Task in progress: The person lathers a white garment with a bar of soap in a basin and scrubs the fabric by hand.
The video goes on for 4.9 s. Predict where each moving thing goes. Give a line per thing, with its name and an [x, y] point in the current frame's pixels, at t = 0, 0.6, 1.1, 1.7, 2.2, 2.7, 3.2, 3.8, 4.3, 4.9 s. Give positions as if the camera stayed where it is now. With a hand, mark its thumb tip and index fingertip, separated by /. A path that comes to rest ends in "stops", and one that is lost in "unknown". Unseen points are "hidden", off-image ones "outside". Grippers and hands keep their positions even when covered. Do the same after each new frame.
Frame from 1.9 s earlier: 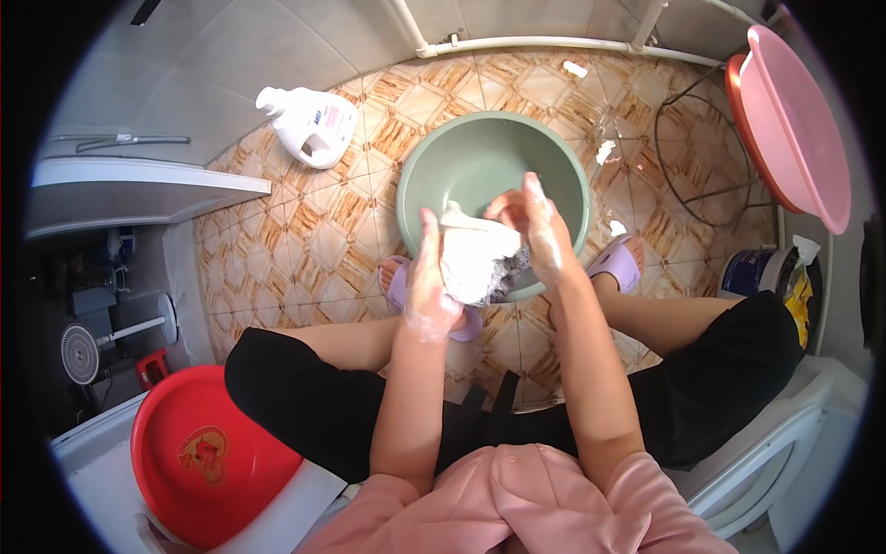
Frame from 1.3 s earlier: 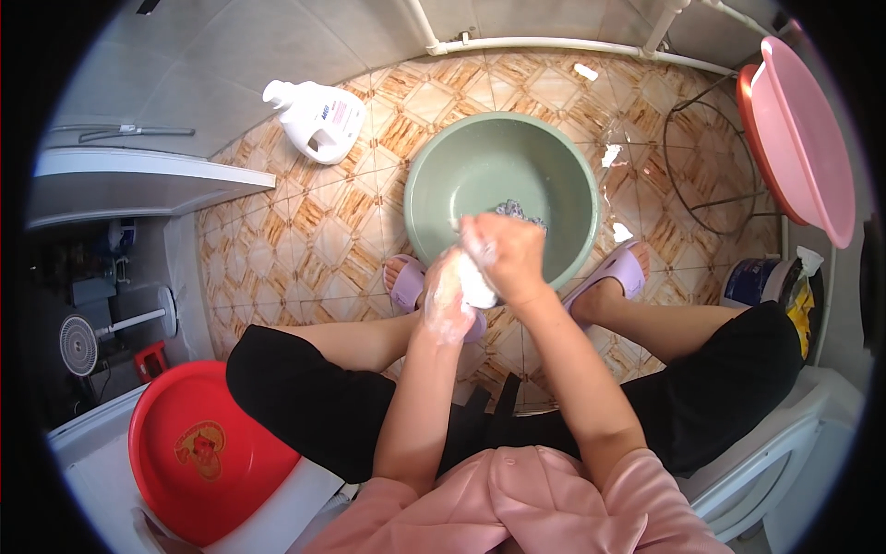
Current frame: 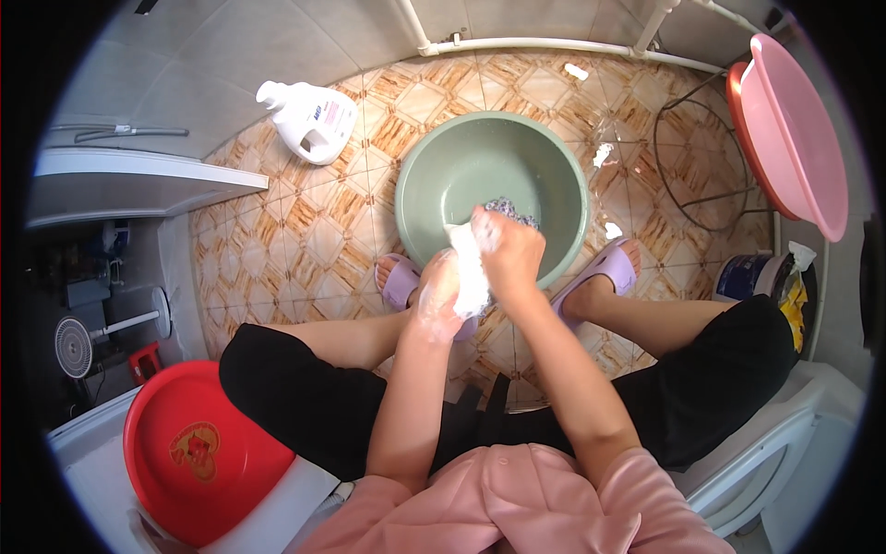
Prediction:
white garment: [469, 270] [473, 249] [439, 233] [442, 239] [485, 231] [430, 241] [462, 274] [455, 231] [456, 271] [465, 244]
left hand: [464, 243]/[478, 246] [448, 224]/[471, 218] [440, 237]/[461, 224] [442, 240]/[468, 236] [454, 215]/[474, 204] [425, 234]/[445, 227] [444, 244]/[466, 247] [449, 231]/[468, 233] [442, 242]/[462, 239] [431, 217]/[453, 206]
right hand: [473, 219]/[475, 231] [497, 189]/[488, 214] [413, 262]/[424, 271] [418, 262]/[423, 266] [518, 178]/[505, 198] [410, 260]/[422, 269] [453, 244]/[453, 246] [456, 243]/[454, 247] [432, 244]/[441, 250] [492, 195]/[493, 226]

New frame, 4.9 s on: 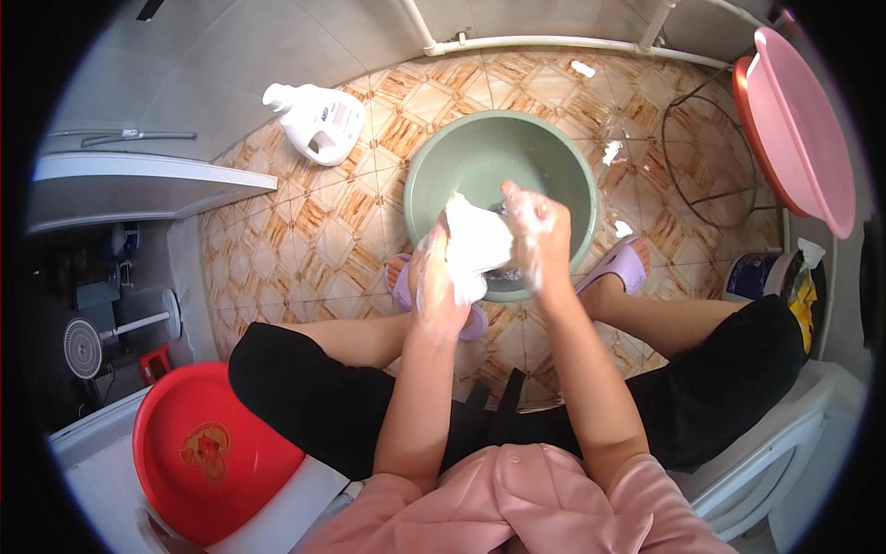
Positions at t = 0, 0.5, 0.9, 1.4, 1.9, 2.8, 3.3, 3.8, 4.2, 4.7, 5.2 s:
white garment: [475, 244] [440, 239] [478, 241] [427, 261] [486, 263] [442, 251] [496, 242] [475, 246] [465, 252] [484, 251] [511, 228]
left hand: [440, 217]/[462, 206] [435, 244]/[460, 226] [431, 216]/[456, 206] [410, 249]/[429, 237] [465, 238]/[489, 231] [434, 234]/[448, 205] [479, 236]/[497, 214] [461, 241]/[495, 221] [460, 235]/[493, 216] [469, 230]/[504, 217] [474, 235]/[485, 225]
right hand: [500, 194]/[502, 226] [413, 270]/[424, 272] [518, 176]/[516, 208] [417, 251]/[428, 260] [486, 203]/[495, 214] [445, 248]/[443, 240] [503, 210]/[493, 205] [478, 222]/[477, 213] [473, 234]/[469, 224] [493, 226]/[493, 220] [554, 163]/[538, 176]

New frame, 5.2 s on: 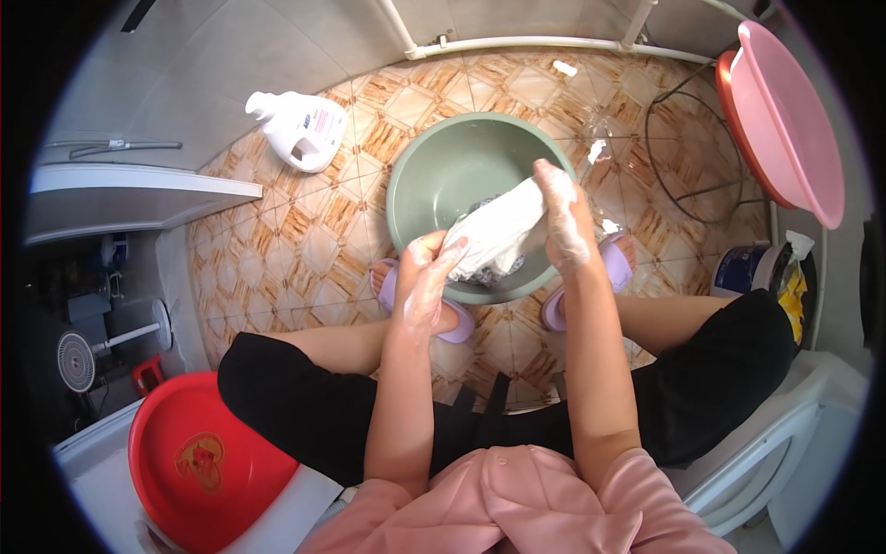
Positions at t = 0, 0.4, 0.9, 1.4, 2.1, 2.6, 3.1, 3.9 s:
white garment: [496, 230] [461, 241] [450, 257] [443, 275] [435, 258] [439, 268] [453, 262] [435, 270]
left hand: [459, 237]/[470, 227] [419, 221]/[437, 215] [428, 239]/[451, 242] [444, 243]/[456, 235] [430, 245]/[448, 238] [437, 233]/[454, 235] [439, 237]/[457, 228] [442, 222]/[456, 227]
right hand: [539, 164]/[523, 177] [475, 203]/[471, 212] [404, 269]/[411, 270] [437, 242]/[442, 248] [401, 279]/[414, 284] [438, 244]/[443, 255] [429, 242]/[439, 240] [446, 236]/[454, 236]

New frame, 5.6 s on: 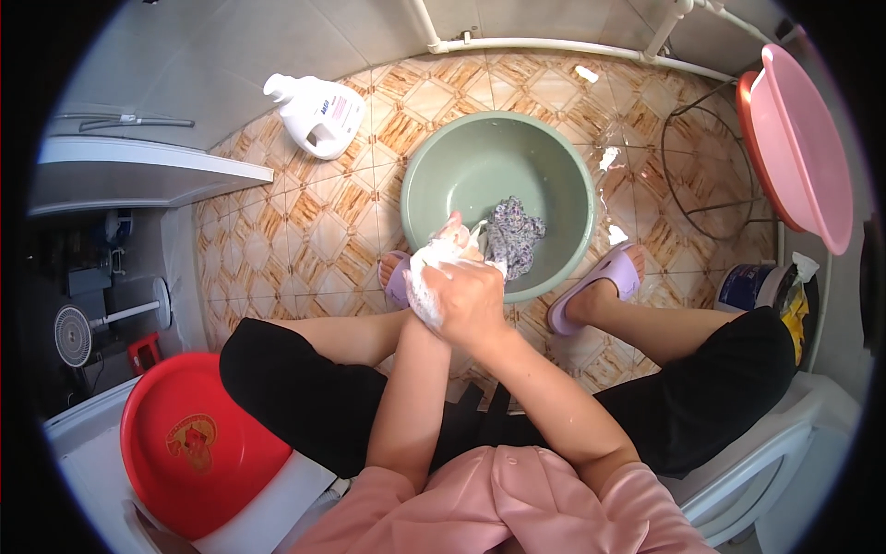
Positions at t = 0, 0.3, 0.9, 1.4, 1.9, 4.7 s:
white garment: [442, 263] [487, 240] [467, 258] [457, 240] [488, 234] [451, 251]
left hand: [465, 228]/[460, 246] [450, 208]/[480, 203] [450, 226]/[470, 225] [451, 238]/[468, 229] [445, 208]/[465, 200] [468, 241]/[486, 229]
right hand: [436, 262]/[447, 259] [517, 188]/[512, 202] [446, 248]/[459, 251] [450, 240]/[458, 241] [526, 182]/[525, 193] [452, 246]/[460, 257]

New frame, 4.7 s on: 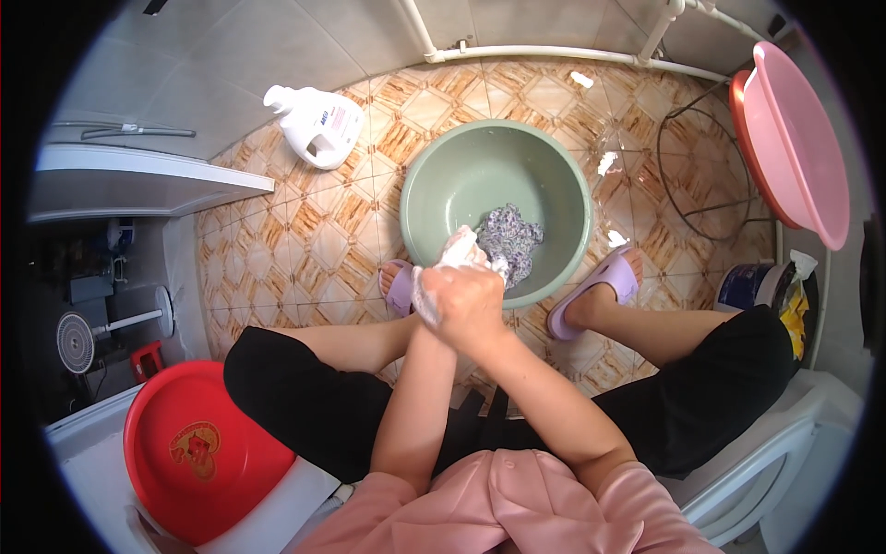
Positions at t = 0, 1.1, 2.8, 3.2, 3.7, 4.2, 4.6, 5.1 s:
white garment: [460, 258] [460, 247] [454, 252] [479, 267] [498, 231] [482, 236] [449, 264] [484, 272]
left hand: [476, 248]/[493, 237] [440, 222]/[463, 213] [446, 244]/[469, 234] [465, 244]/[486, 237] [477, 246]/[481, 235] [449, 217]/[466, 205] [454, 245]/[475, 249] [484, 246]/[502, 238]
right hand: [460, 253]/[468, 264] [469, 243]/[464, 240] [441, 253]/[457, 262] [460, 237]/[468, 236] [519, 206]/[514, 214] [498, 218]/[497, 204] [437, 263]/[447, 252] [481, 237]/[486, 233]

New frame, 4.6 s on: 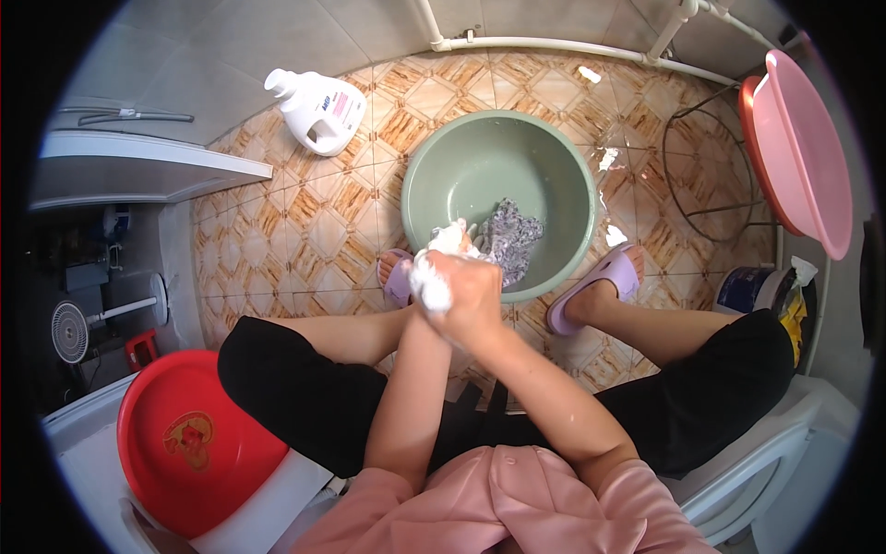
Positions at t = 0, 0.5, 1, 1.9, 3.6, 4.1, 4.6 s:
white garment: [443, 258] [479, 266] [478, 261] [502, 230] [482, 245] [486, 248] [461, 258]
left hand: [448, 237]/[470, 242] [479, 238]/[497, 231] [478, 244]/[489, 238] [480, 244]/[487, 242] [465, 237]/[484, 223] [483, 251]/[490, 236] [480, 249]/[497, 235]
right hand: [431, 256]/[441, 245] [476, 229]/[481, 225] [467, 239]/[469, 221] [518, 198]/[518, 196] [467, 242]/[480, 246] [474, 231]/[488, 242] [453, 244]/[471, 243]

